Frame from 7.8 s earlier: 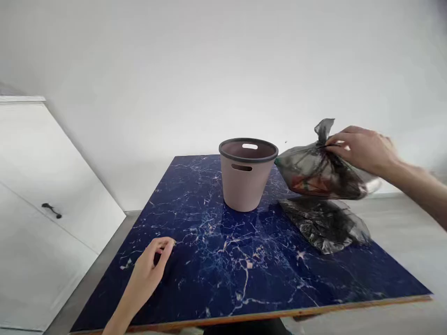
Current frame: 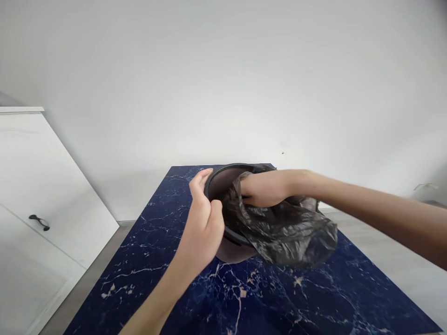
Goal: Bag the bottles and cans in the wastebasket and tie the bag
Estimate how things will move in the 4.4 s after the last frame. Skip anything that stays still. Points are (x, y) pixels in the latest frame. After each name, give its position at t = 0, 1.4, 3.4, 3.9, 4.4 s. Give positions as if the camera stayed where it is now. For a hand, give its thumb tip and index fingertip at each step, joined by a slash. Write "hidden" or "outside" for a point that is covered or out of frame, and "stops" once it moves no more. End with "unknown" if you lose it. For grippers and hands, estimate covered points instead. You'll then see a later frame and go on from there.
pink wastebasket with gray rim: (237, 212) (238, 202) (242, 219) (321, 239) (343, 221)
empty black bin liner: (283, 228) (223, 224) (242, 219) (323, 236) (346, 215)
left hand: (218, 200)/(212, 171) (159, 185)/(166, 186) unknown
right hand: (238, 196)/(234, 198) (273, 229)/(261, 226) (257, 226)/(264, 214) (347, 251)/(338, 248) (355, 227)/(360, 198)

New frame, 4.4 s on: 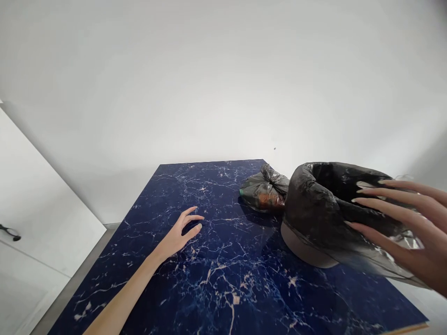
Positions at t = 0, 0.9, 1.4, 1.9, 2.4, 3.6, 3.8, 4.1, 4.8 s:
left hand: (200, 224)/(199, 209) (199, 223)/(202, 228) (197, 222)/(199, 230) (197, 221)/(198, 229) (196, 222)/(198, 231) (195, 221)/(195, 231) (195, 221)/(195, 232) (194, 221)/(195, 231) (193, 218)/(193, 228)
right hand: (354, 230)/(359, 198) (220, 227)/(215, 218) (221, 226)/(215, 216) stops

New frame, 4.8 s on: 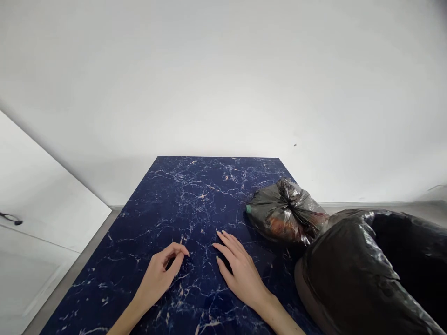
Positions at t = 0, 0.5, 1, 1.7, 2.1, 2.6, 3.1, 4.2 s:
translucent black bag of bottles and cans: (285, 214) (285, 214) (285, 214) (285, 214) (285, 214) (285, 214) (289, 210) (274, 214)
left hand: (185, 251)/(187, 259) (206, 223)/(210, 225) (212, 223)/(216, 226) stops
right hand: (219, 258)/(211, 244) (216, 241)/(207, 235) (217, 239)/(206, 235) (217, 239)/(206, 232) (216, 239)/(205, 230) (217, 231)/(210, 235) (257, 198)/(258, 190) (243, 210)/(249, 196)

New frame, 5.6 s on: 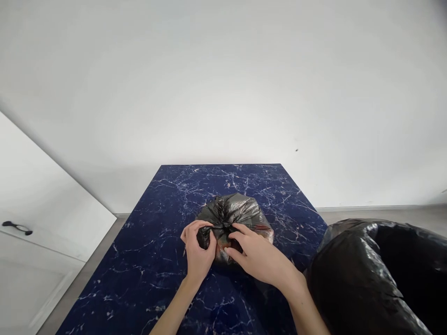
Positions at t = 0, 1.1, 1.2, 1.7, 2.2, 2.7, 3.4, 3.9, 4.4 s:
translucent black bag of bottles and cans: (232, 228) (229, 240) (228, 241) (225, 244) (233, 248) (229, 247) (222, 251) (223, 258) (223, 263)
orange soda can: hidden hidden hidden hidden hidden hidden (248, 271) (248, 271) (219, 262)
left hand: (209, 231)/(209, 227) (198, 227)/(199, 225) (195, 225)/(195, 222) (186, 220)/(188, 216) (222, 237)/(227, 257) (213, 241)/(197, 263) (163, 216)/(161, 218) (200, 266)/(211, 262) (209, 261)/(216, 241)
right hand: (228, 248)/(227, 247) (238, 257)/(232, 229) (240, 256)/(234, 230) (248, 232)/(251, 242) (268, 252)/(247, 246) (269, 260)/(252, 256) (262, 298)/(273, 319) (264, 325)/outside (262, 326)/outside

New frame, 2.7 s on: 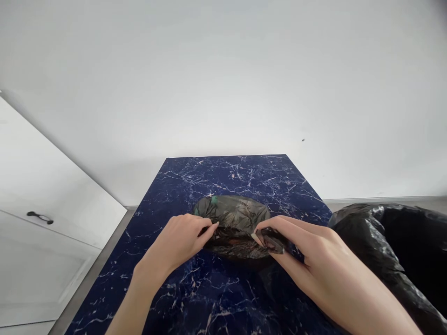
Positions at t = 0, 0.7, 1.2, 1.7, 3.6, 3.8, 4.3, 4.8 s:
translucent black bag of bottles and cans: (233, 231) (226, 232) (227, 238) (228, 244) (229, 249) stops
orange soda can: hidden (250, 247) (250, 247) (223, 244) (164, 222) (116, 234) (112, 257) (119, 245)
left hand: (217, 225)/(202, 245) (170, 202)/(168, 204) (205, 243)/(215, 240) (214, 243)/(220, 226) (166, 240)/(151, 207) (120, 241)/(112, 224) (124, 258)/(96, 242) (125, 242)/(109, 221)
right hand: (271, 238)/(255, 235) (263, 268)/(274, 288) (264, 290)/(270, 302) (263, 293)/(275, 309) (267, 287)/(264, 290) (267, 295)/(262, 293) (268, 295)/(262, 289) (270, 292)/(267, 286)

